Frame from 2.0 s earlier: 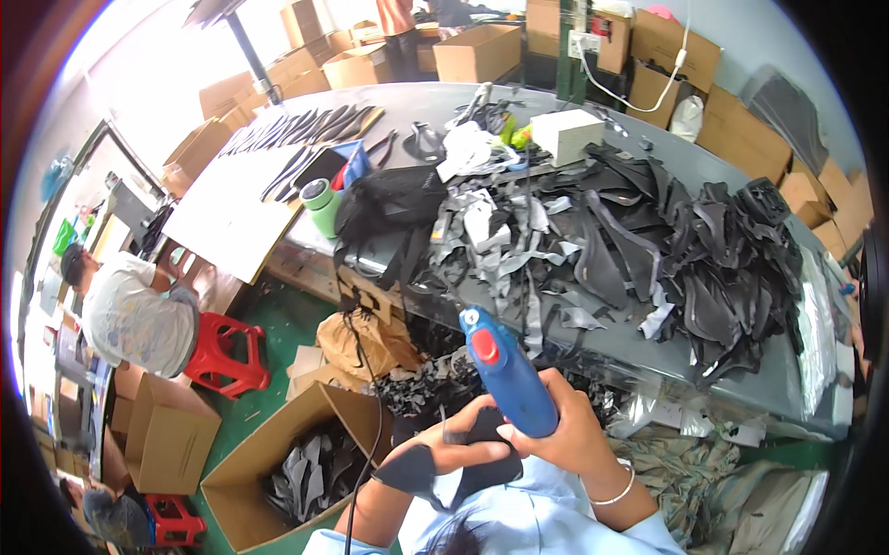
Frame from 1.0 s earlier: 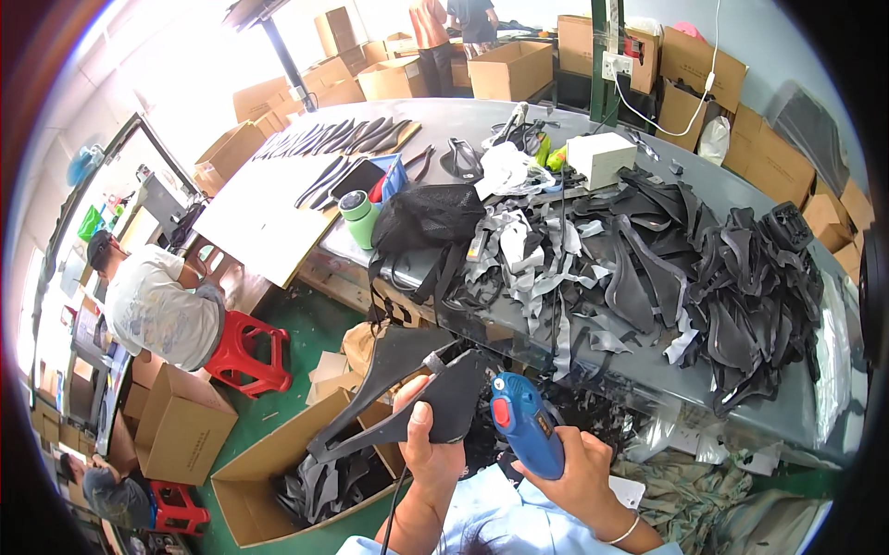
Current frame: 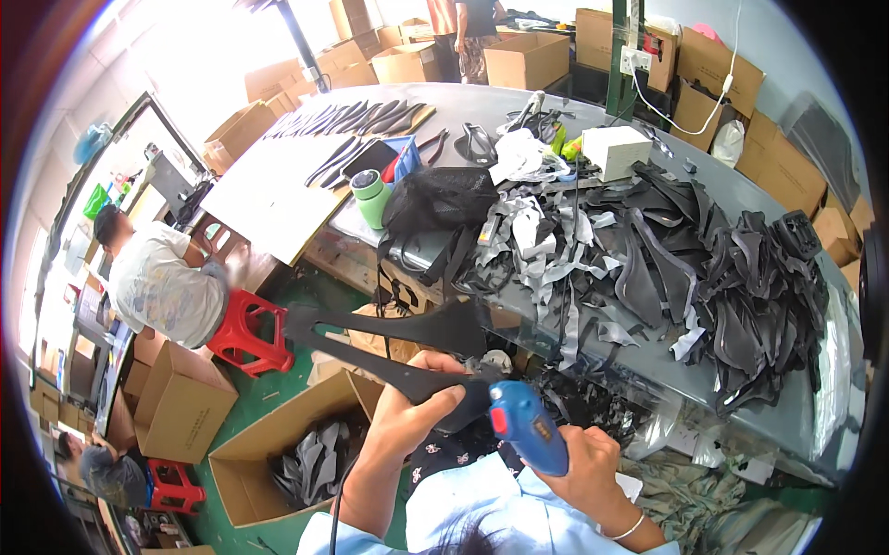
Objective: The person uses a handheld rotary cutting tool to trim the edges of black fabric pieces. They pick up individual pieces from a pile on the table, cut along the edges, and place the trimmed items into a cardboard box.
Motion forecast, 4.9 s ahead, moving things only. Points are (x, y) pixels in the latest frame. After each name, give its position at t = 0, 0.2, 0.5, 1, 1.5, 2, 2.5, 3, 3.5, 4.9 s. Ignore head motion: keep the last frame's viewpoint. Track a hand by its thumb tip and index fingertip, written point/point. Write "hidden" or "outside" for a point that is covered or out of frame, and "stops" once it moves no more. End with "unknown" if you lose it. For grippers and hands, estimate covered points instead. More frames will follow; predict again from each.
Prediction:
blue rotary cutting tool: (526, 426) (576, 396) (591, 388) (584, 389) (589, 401) (628, 403) (624, 356) (604, 375) (514, 429) (572, 374)
black forked fabric piece: (410, 354) (461, 399) (468, 457) hidden hidden hidden hidden hidden hidden hidden
black forked fabric piece: (653, 275) (653, 275) (653, 275) (653, 275) (653, 275) (645, 273) (547, 381) (486, 386) (461, 364) (449, 405)
left hand: (457, 389)/(455, 368) (489, 424)/(484, 409) (470, 456)/(473, 452) (395, 464)/(397, 465) (603, 304)/(602, 302) (627, 291)/(621, 288) (561, 456)/(557, 469) (470, 388)/(472, 369) (450, 393)/(442, 364) (452, 395)/(493, 357)
right hand: (535, 463)/(560, 433) (552, 442)/(588, 415) (565, 432)/(596, 410) (563, 433)/(589, 412) (564, 440)/(598, 420) (598, 431)/(629, 421) (589, 397)/(619, 382) (567, 430)/(608, 403) (508, 476)/(542, 444) (538, 433)/(584, 396)

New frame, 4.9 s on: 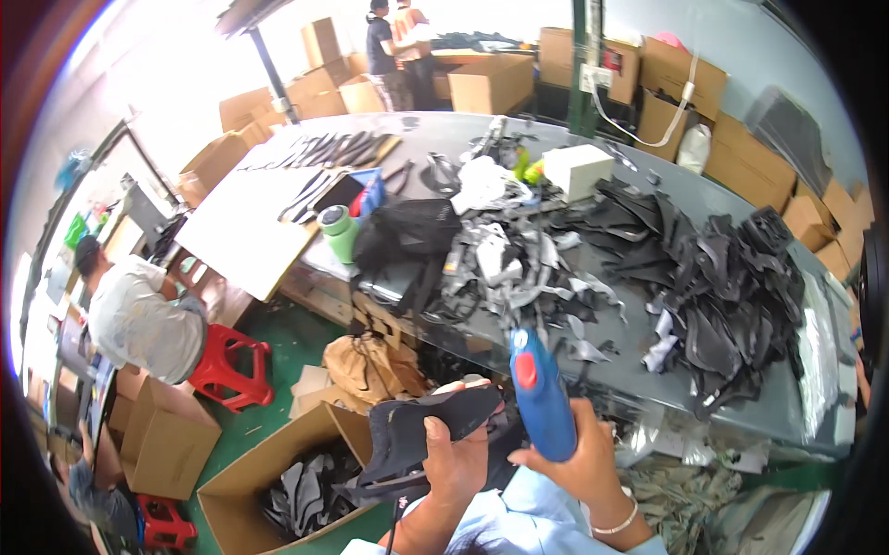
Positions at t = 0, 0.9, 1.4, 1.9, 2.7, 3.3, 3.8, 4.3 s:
blue rotary cutting tool: (540, 395) (508, 441) (501, 445) (498, 448) (492, 456) (486, 466) (484, 462) (508, 436)
black forked fabric piece: (421, 434) (357, 428) (353, 433) (352, 456) (355, 394) (407, 435) (400, 407) (392, 433)
left hand: (423, 425)/(460, 386) (382, 411)/(409, 378) (416, 412)/(422, 385) (418, 418)/(410, 390) (441, 430)/(448, 402) (477, 434)/(484, 415) (409, 389)/(435, 355) (423, 396)/(421, 365)
right hand: (512, 454)/(554, 415) (506, 484)/(540, 447) (506, 485)/(536, 453) (495, 495)/(528, 457) (502, 493)/(528, 462) (484, 517)/(513, 474) (496, 503)/(509, 460) (504, 484)/(538, 445)

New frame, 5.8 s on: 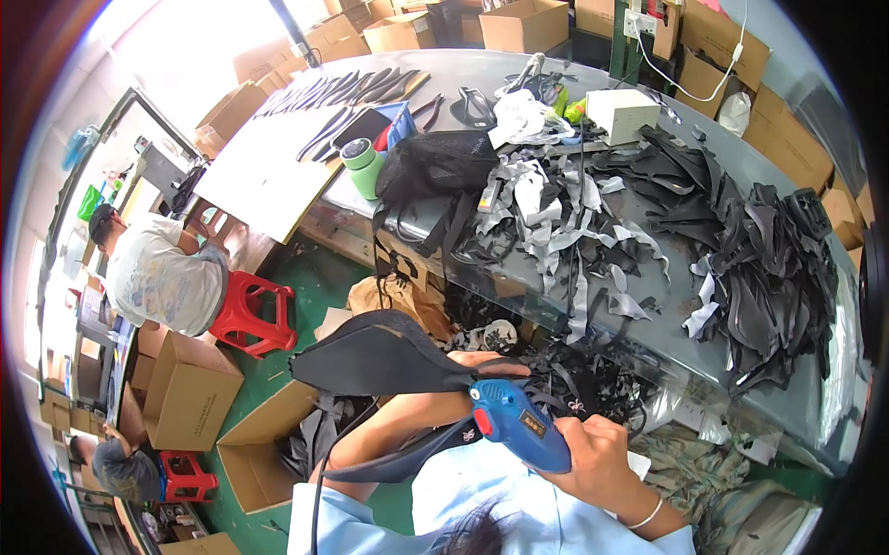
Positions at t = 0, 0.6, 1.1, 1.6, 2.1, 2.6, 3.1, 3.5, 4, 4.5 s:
blue rotary cutting tool: (520, 423) (529, 404) (525, 404) (526, 414) (556, 367) (604, 335) (548, 390) (547, 399) (594, 373) (605, 364)
black forked fabric piece: (396, 364) (419, 356) (425, 380) (440, 375) (473, 440) (489, 368) (417, 364) (402, 343) (490, 387) (417, 432)
left hand: (504, 394)/(520, 370) (421, 352)/(397, 319) (446, 370)/(425, 336) (471, 379)/(474, 341) (536, 443)/(553, 390) (486, 366)/(505, 342) (447, 384)/(453, 350) (442, 371)/(453, 340) (507, 406)/(505, 383) (407, 439)/(411, 439)
right hand: (530, 461)/(558, 434) (526, 453)/(562, 418) (522, 452)/(554, 420) (538, 447)/(561, 421) (542, 422)/(573, 383) (562, 393)/(605, 363) (538, 433)/(576, 404) (553, 437)/(580, 409) (563, 422)/(604, 395) (581, 411)/(611, 387)

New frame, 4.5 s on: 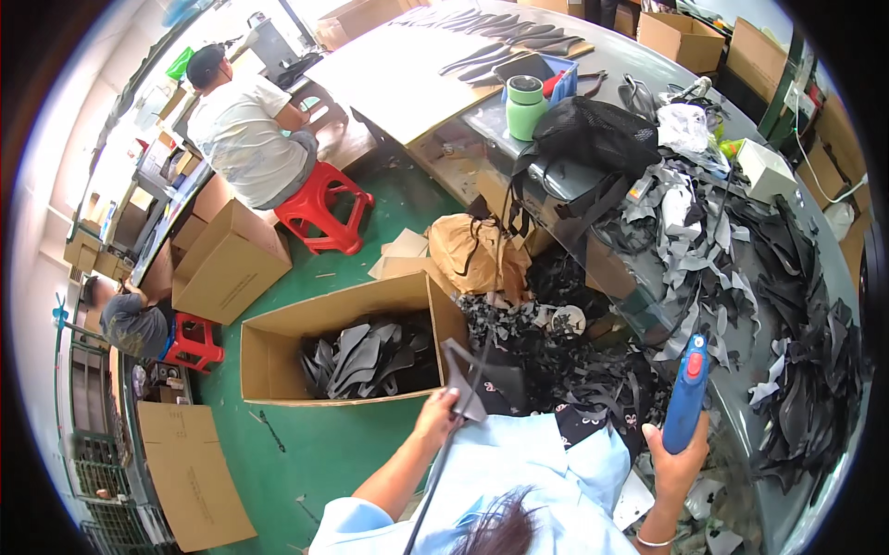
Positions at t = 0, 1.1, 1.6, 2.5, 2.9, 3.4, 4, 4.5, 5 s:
blue rotary cutting tool: (686, 394) (706, 434) (706, 445) (711, 413) (721, 414) (670, 412) (624, 417) (704, 373) (718, 373)
black forked fabric piece: hidden (790, 301) (780, 313) (721, 370) (705, 380) (664, 351) (644, 338) (638, 421) (634, 386)
left hand: (454, 388)/(456, 389) (741, 301)/(737, 297) (736, 309)/(730, 305) (663, 423)/(661, 418) (645, 401)/(653, 408) (601, 320)/(642, 323) (580, 390)/(605, 338) (620, 401)/(626, 383) (616, 375)/(642, 358)
right hand: (648, 428)/(681, 417) (671, 451)/(696, 454) (678, 459)/(698, 462) (680, 428)/(703, 432) (679, 431)/(702, 429) (630, 446)/(671, 436) (594, 457)/(639, 441) (655, 422)/(696, 398) (669, 416)/(700, 400)

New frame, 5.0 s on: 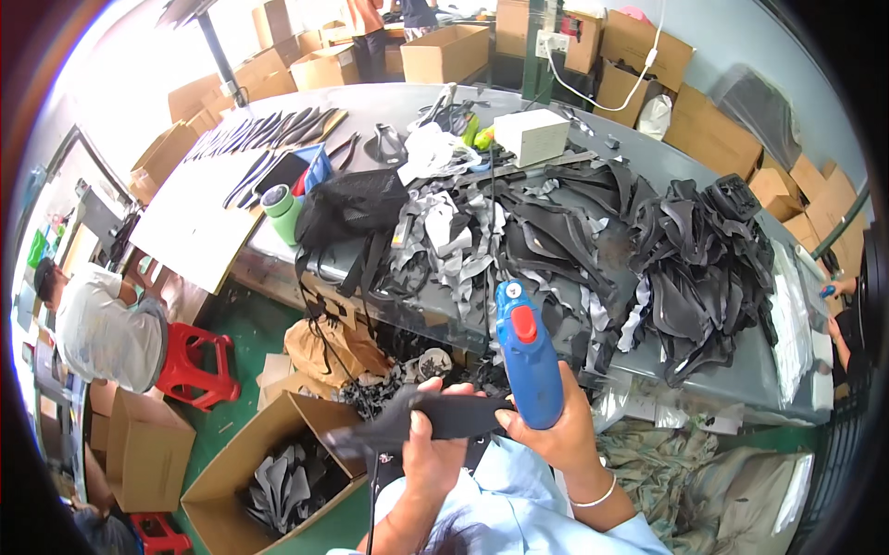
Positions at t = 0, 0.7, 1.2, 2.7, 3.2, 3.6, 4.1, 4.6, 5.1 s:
blue rotary cutting tool: (529, 354) (480, 434) (474, 435) (459, 455) (482, 433) (452, 460) (475, 424) (479, 423) (488, 435)
black forked fabric piece: (431, 416) (303, 412) (311, 440) (354, 416) (377, 415) (342, 404) (347, 436) (336, 446) (309, 407)
left hand: (420, 412)/(447, 384) (321, 404)/(334, 369) (368, 410)/(364, 378) (437, 416)/(432, 388) (456, 441)/(451, 416) (350, 374)/(359, 343) (383, 390)/(380, 359) (410, 397)/(408, 369) (409, 414)/(420, 393)
right hand: (498, 418)/(528, 385) (494, 473)/(508, 438) (489, 470)/(505, 442) (465, 501)/(485, 461) (479, 479)/(503, 437) (475, 498)/(479, 457) (478, 474)/(508, 432) (486, 469)/(512, 430) (516, 461)/(529, 438)

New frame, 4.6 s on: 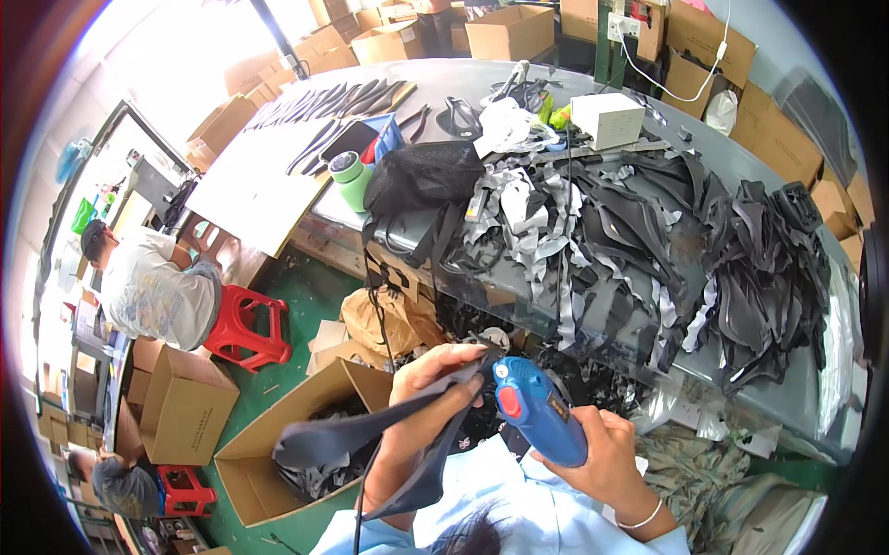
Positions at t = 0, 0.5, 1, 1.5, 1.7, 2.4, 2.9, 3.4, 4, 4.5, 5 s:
blue rotary cutting tool: (539, 409) (545, 422) (530, 431) (527, 416) (525, 415) (516, 420) (523, 416) (512, 431) (617, 322) (546, 406) (533, 415)
black forked fabric piece: (396, 423) (369, 381) (365, 397) (406, 358) (404, 368) (422, 400) (426, 392) (450, 400) (513, 398) (416, 355) (407, 355)
left hand: (475, 377)/(477, 347) (473, 394)/(485, 374) (485, 408)/(502, 373) (426, 379)/(415, 319) (398, 364)/(377, 325) (442, 395)/(416, 358) (458, 388)/(442, 353) (486, 411)/(498, 382) (528, 421)/(548, 396) (421, 360)/(431, 343) (461, 376)/(463, 359)
right hand: (538, 458)/(571, 420) (568, 452)/(585, 430) (555, 461)/(569, 436) (534, 454)/(558, 428) (532, 453)/(559, 427) (511, 469)/(544, 436) (537, 454)/(561, 424) (529, 461)/(552, 435) (574, 380)/(606, 352) (556, 440)/(576, 419) (542, 448)/(566, 424)

